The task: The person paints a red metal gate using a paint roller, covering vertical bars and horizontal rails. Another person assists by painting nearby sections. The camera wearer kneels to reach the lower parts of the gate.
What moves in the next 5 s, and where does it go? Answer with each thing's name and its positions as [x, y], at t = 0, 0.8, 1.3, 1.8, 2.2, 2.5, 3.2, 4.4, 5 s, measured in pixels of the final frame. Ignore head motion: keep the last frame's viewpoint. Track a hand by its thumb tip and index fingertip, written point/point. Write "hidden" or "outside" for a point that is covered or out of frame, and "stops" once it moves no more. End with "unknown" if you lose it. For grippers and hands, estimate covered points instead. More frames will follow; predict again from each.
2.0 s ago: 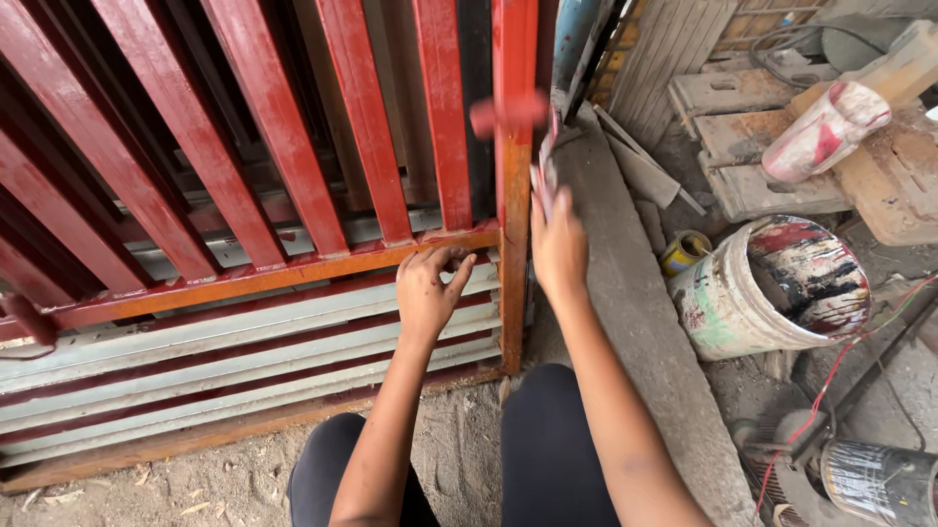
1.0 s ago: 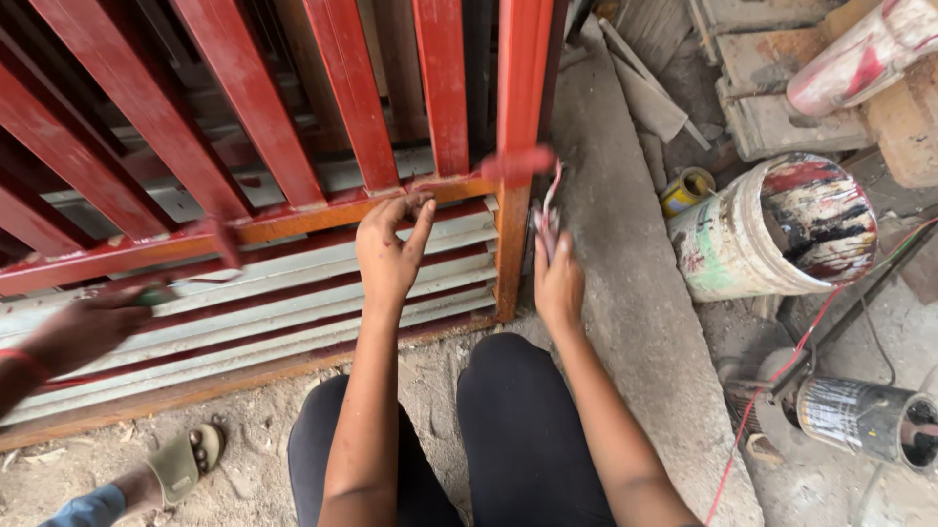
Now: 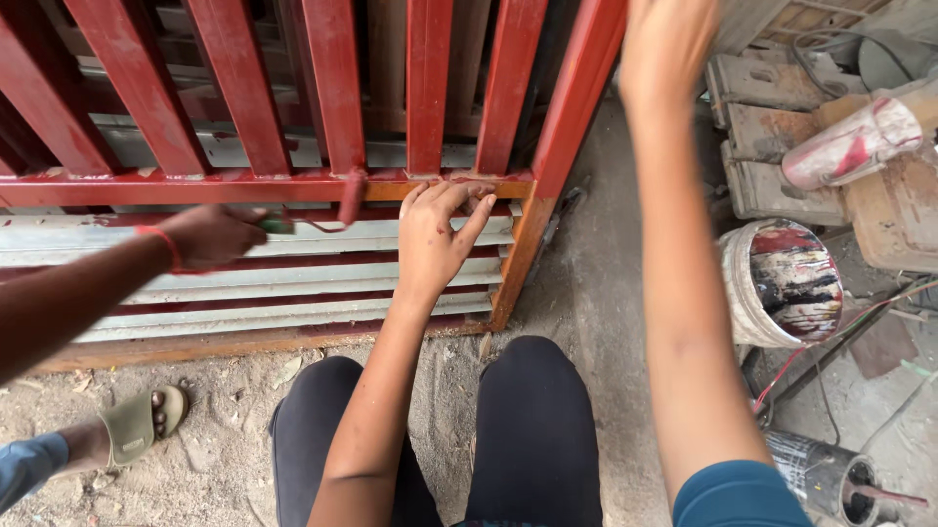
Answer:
small red paint roller with paint-stained handle: [614, 67] [571, 113] [603, 202] [545, 274] [553, 236] [543, 267] [540, 271] [527, 318] [521, 337]
left hand: [490, 198]/[485, 189] [484, 196]/[478, 188] [488, 200]/[479, 192] [505, 206]/[502, 192] [507, 212]/[504, 202] [485, 212]/[475, 205] [406, 275]/[431, 248] [418, 260]/[423, 257] [421, 256]/[414, 265]

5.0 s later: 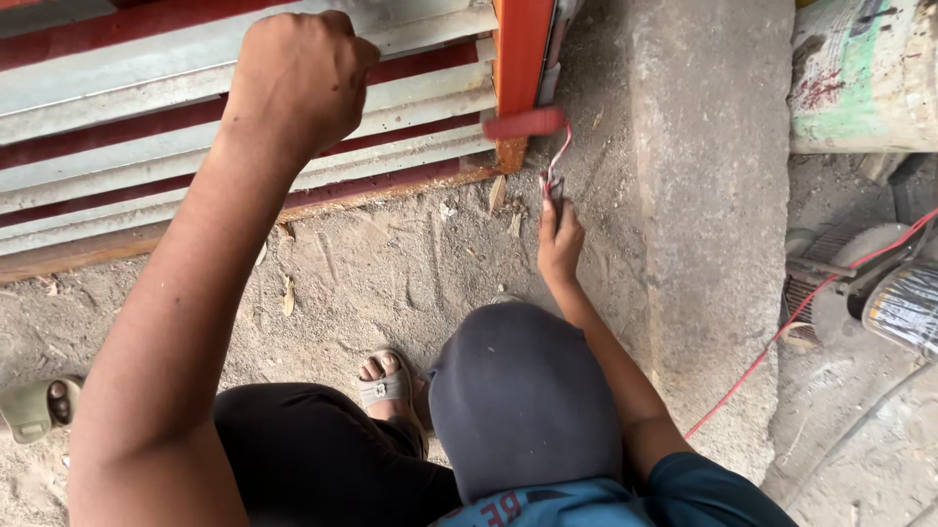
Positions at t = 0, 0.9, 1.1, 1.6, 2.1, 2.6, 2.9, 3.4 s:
small red paint roller with paint-stained handle: [553, 164] [542, 192] [548, 178] [550, 172] [593, 184] [668, 66] [619, 93] [588, 125]
left hand: [350, 60]/[345, 79] [376, 78]/[344, 76] [378, 78]/[356, 75] unknown
right hand: [546, 196]/[541, 197] [541, 223]/[536, 228] [547, 214]/[540, 220] [549, 218]/[543, 226] [586, 228]/[575, 228] [647, 140]/[611, 99] [606, 150]/[584, 120] [597, 161]/[586, 133]

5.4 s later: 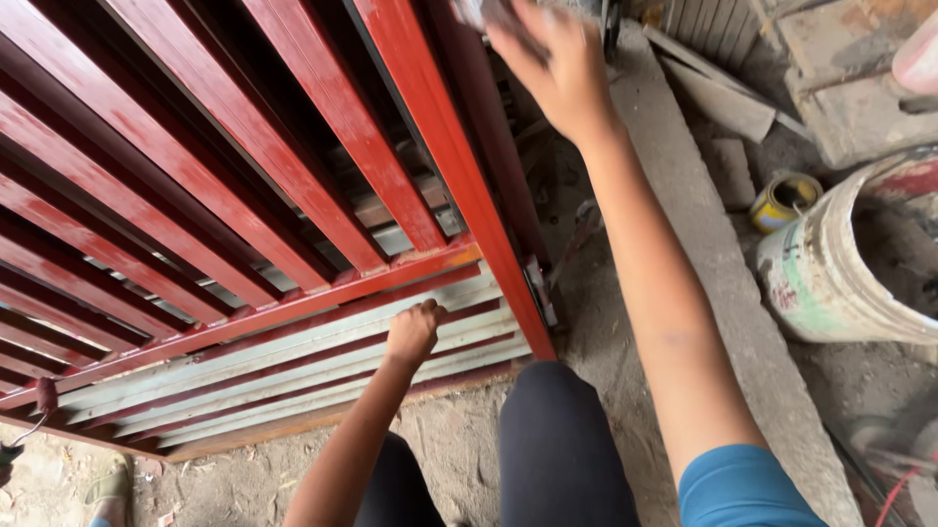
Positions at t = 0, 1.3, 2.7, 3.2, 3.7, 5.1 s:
small red paint roller with paint-stained handle: hidden hidden [507, 356] [559, 373] [544, 307] [551, 295]
left hand: [430, 317]/[444, 313] [458, 298]/[464, 299] [424, 354]/[431, 351] [477, 410]/[475, 400] [503, 382]/[504, 358] [429, 323]/[411, 311]

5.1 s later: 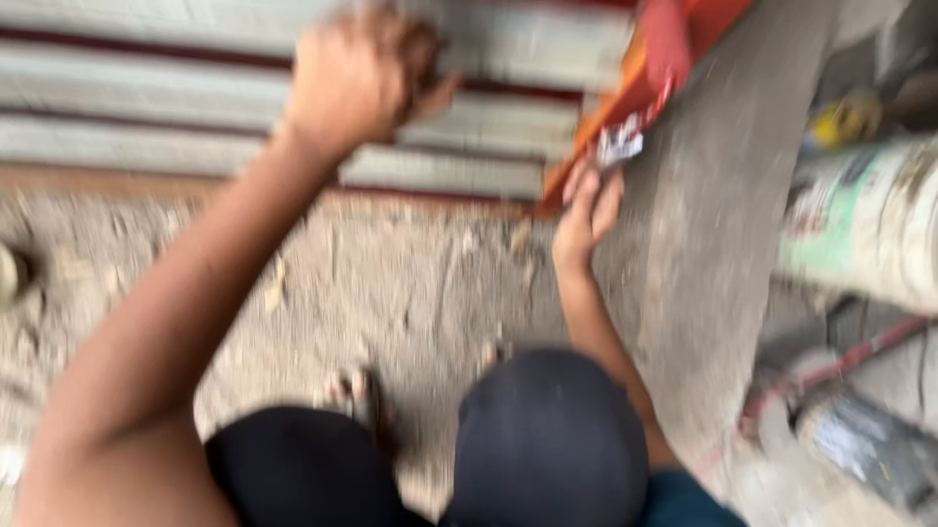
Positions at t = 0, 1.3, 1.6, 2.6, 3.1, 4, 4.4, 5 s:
small red paint roller with paint-stained handle: [642, 117] [641, 100] [640, 149] [611, 112] [629, 115] [624, 117] [624, 111] [594, 173]
right hand: [600, 165]/[602, 132] [607, 146]/[600, 120] [591, 196]/[593, 162] [572, 173]/[573, 151] [590, 172]/[582, 146] [585, 174]/[587, 147] [586, 170]/[592, 143] [567, 214]/[570, 189]

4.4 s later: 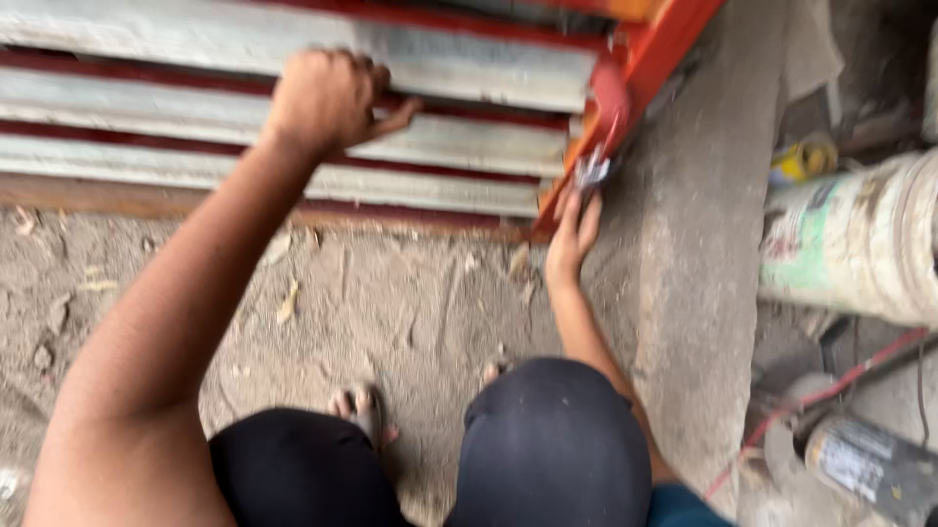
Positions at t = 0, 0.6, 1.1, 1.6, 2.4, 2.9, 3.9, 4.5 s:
small red paint roller with paint-stained handle: [602, 146] [581, 201] [568, 174] [590, 192] [584, 179] [582, 224] [564, 200] [564, 219]
left hand: [412, 113]/[348, 99] [416, 115]/[343, 104] [412, 109]/[351, 93] [424, 198]/[422, 149] [429, 189]/[408, 157] [435, 192]/[402, 161] stops
right hand: [573, 196]/[577, 175] [559, 238]/[560, 217] [556, 219]/[565, 201] [566, 230]/[558, 213] [559, 224]/[556, 205] [555, 256]/[556, 233] [544, 244]/[550, 224] [545, 251]/[544, 235]

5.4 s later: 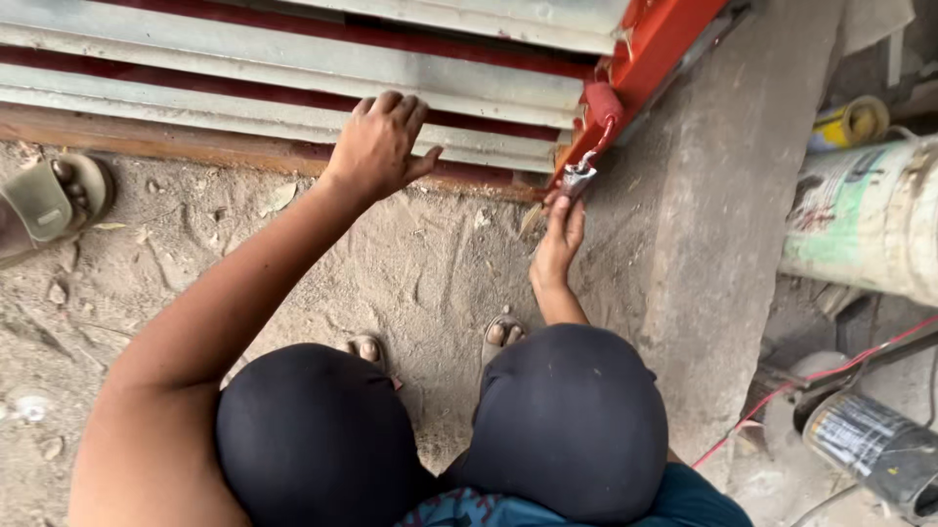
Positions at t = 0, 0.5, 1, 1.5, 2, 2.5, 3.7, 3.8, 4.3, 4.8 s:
small red paint roller with paint-stained handle: [591, 151] [586, 168] [569, 213] [555, 182] [573, 200] [577, 185] [549, 211] [560, 200] [549, 216] [573, 198]
right hand: [562, 204]/[557, 189] [562, 204]/[561, 184] [556, 247]/[560, 228] [551, 220]/[563, 201] [559, 230]/[557, 215] [560, 231]/[557, 221] [549, 233]/[558, 218] [550, 233]/[557, 218] [550, 229]/[556, 216] [560, 243]/[561, 230]

